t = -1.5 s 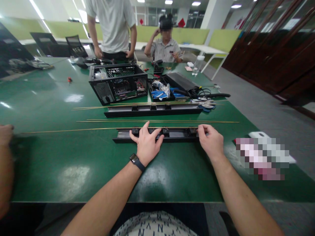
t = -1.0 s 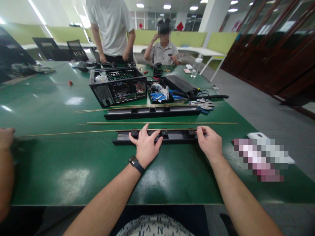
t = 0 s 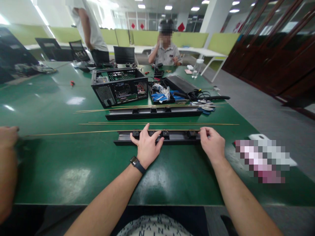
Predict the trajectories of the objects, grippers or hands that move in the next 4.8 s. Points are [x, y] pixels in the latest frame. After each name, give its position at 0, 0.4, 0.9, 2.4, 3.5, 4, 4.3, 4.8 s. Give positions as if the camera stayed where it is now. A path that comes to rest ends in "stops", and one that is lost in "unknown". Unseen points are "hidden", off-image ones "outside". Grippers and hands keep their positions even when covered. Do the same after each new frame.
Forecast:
long thin brass rod: [122, 131] [123, 131] [124, 131] [127, 130] [127, 130] [128, 131] [130, 131] [131, 130]

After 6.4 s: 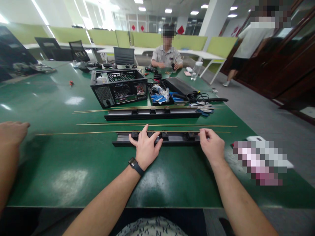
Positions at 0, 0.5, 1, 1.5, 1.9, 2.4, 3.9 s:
long thin brass rod: [134, 132] [136, 132] [139, 132] [142, 132] stops

